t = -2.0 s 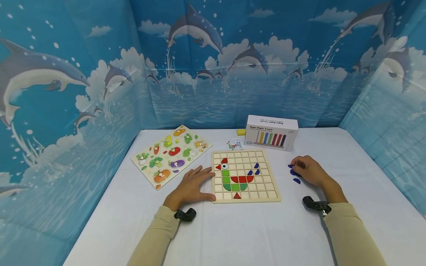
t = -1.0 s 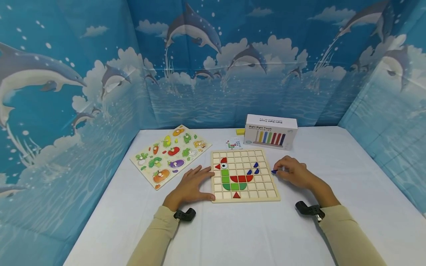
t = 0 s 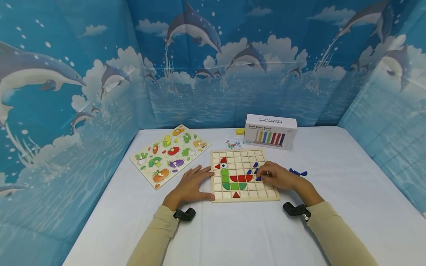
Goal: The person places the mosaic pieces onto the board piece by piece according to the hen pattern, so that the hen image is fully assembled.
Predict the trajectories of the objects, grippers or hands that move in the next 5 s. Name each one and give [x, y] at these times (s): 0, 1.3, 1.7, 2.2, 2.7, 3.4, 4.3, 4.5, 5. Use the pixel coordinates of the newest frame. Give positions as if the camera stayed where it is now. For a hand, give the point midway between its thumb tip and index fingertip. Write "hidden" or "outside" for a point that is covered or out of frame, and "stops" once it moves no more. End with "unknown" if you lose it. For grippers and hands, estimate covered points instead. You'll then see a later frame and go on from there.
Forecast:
blue half-round mosaic piece: [304, 174] [304, 174] [304, 174] [304, 174] [303, 173] [303, 172] [296, 171] stops
right hand: [266, 178] [265, 176] [271, 171] [311, 172] [309, 173] [308, 172] [304, 172] stops

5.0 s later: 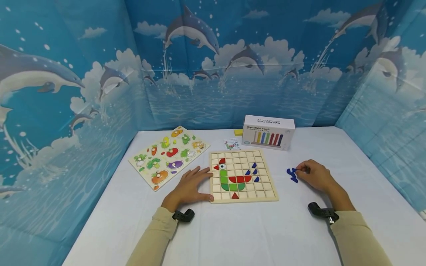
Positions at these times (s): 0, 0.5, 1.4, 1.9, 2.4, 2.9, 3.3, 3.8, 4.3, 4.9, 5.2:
blue half-round mosaic piece: [294, 170] [289, 168] [261, 164] stops
right hand: [303, 171] [298, 168] [270, 165] [269, 165] [269, 165] [269, 165] [274, 158] [296, 168] stops

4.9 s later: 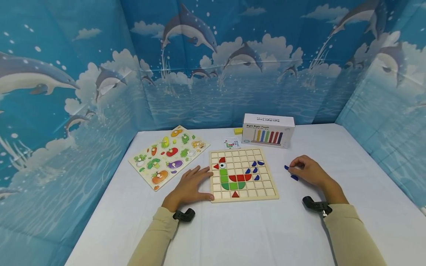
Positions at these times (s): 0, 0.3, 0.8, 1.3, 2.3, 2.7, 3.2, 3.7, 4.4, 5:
blue half-round mosaic piece: [286, 168] [286, 167] [286, 167] [286, 167] [279, 166] [273, 167] [262, 169] stops
right hand: [296, 168] [295, 169] [294, 168] [294, 169] [288, 167] [281, 169] [271, 170] [271, 170] [272, 169] [302, 173]

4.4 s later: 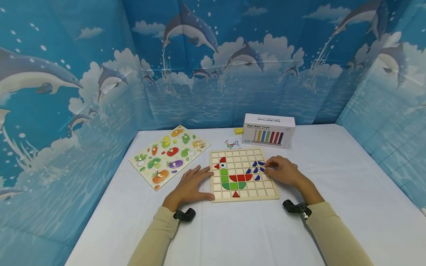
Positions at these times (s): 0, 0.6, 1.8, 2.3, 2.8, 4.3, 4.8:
blue half-round mosaic piece: hidden [296, 173] [295, 170] [294, 170] [295, 170] [266, 175] [265, 176]
right hand: [272, 169] [303, 173] [305, 170] [303, 171] [303, 172] [275, 176] [274, 177]

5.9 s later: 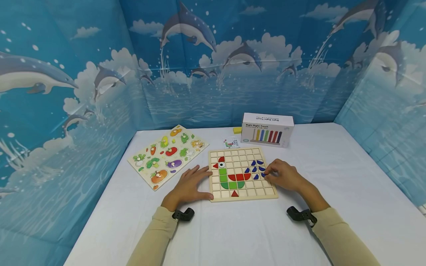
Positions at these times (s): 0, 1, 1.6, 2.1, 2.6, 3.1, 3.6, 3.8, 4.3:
blue half-round mosaic piece: [292, 177] [292, 177] [293, 176] [295, 180] [294, 179] [281, 181] [266, 182] stops
right hand: [272, 176] [301, 177] [298, 179] [303, 183] [303, 182] [290, 184] [275, 185] stops

